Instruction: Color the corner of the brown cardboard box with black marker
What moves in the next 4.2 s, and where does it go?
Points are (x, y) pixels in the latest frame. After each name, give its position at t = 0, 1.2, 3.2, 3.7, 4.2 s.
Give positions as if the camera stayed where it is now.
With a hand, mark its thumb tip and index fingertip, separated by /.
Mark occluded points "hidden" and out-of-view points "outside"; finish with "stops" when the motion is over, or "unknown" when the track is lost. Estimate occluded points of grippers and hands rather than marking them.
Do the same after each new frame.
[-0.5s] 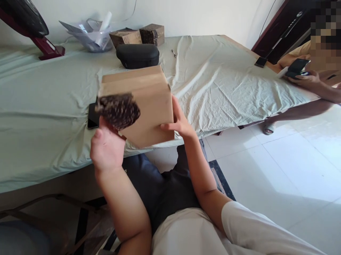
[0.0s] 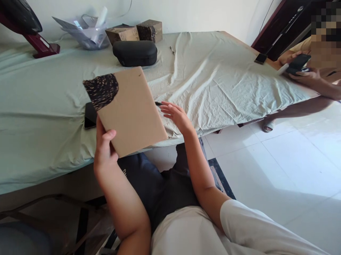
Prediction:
brown cardboard box with black-colored corner: (127, 111) (144, 111) (148, 99) (134, 103) (137, 102)
black smartphone: (90, 115) (90, 115) (92, 111) (104, 108) (98, 124)
right hand: (167, 105)/(159, 105) (162, 112)/(155, 109) (158, 112)/(164, 94) (149, 126)/(158, 98) (152, 122)/(161, 96)

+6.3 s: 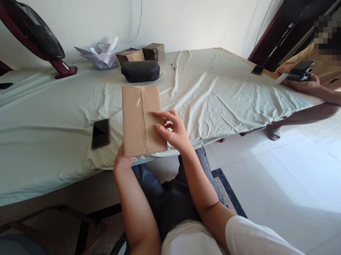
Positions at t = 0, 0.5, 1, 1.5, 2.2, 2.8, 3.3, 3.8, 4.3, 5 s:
brown cardboard box with black-colored corner: (143, 120) (154, 114) (149, 114) (132, 126) (127, 125) (134, 122) (133, 120) (135, 121) (139, 122) (139, 122)
black marker pen: (171, 116) (171, 116) (171, 116) (171, 116) (176, 121) (181, 126) (150, 104) (150, 117) (152, 113) (151, 116)
left hand: (123, 131)/(135, 129) (145, 141)/(135, 120) (143, 131)/(134, 112) unknown
right hand: (154, 125)/(151, 113) (166, 127)/(165, 116) (160, 128)/(166, 107) (155, 122)/(149, 114) (159, 113)/(157, 112) (169, 121)/(163, 114) (139, 109)/(144, 105) (131, 111)/(128, 110) (135, 107)/(137, 110) (140, 112)/(139, 112)

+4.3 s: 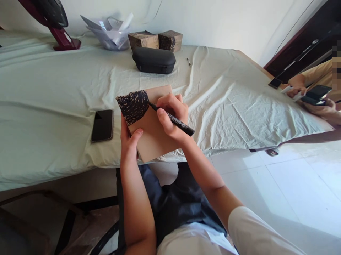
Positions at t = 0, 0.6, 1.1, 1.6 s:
black marker pen: (173, 120) (172, 123) (200, 113) (177, 119)
right hand: (153, 108)/(153, 111) (157, 114)/(156, 114) (196, 111)/(193, 105) (181, 123)/(176, 119)

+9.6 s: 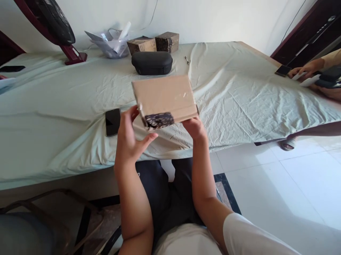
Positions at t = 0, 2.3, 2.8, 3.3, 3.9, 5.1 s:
brown cardboard box with black-colored corner: (165, 101) (157, 105) (158, 105) (160, 103) (137, 117) (152, 119)
black marker pen: hidden hidden hidden hidden (170, 113) (182, 117)
right hand: (182, 115)/(177, 105) (170, 123)/(174, 99) (170, 124)/(173, 99) (176, 111)/(173, 99) (166, 117)/(167, 110) (183, 112)/(179, 112)

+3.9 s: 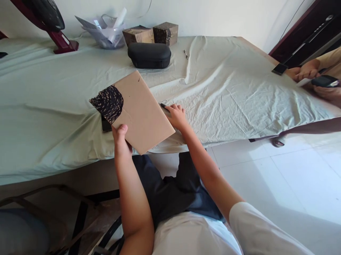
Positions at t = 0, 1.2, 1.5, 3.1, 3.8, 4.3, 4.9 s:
brown cardboard box with black-colored corner: (134, 112) (150, 115) (151, 115) (114, 114) stops
black marker pen: (168, 109) (181, 114) (198, 101) (197, 106) (182, 111) (172, 109) (163, 104)
left hand: (125, 125)/(122, 115) (141, 122)/(125, 103) (141, 122)/(125, 104) (120, 131)/(95, 114) (120, 133)/(105, 120) stops
right hand: (164, 113)/(164, 106) (181, 108)/(176, 108) (183, 94)/(190, 96) (187, 112)/(184, 97) (181, 113)/(177, 108) (171, 110)/(170, 105) (162, 106)/(162, 105)

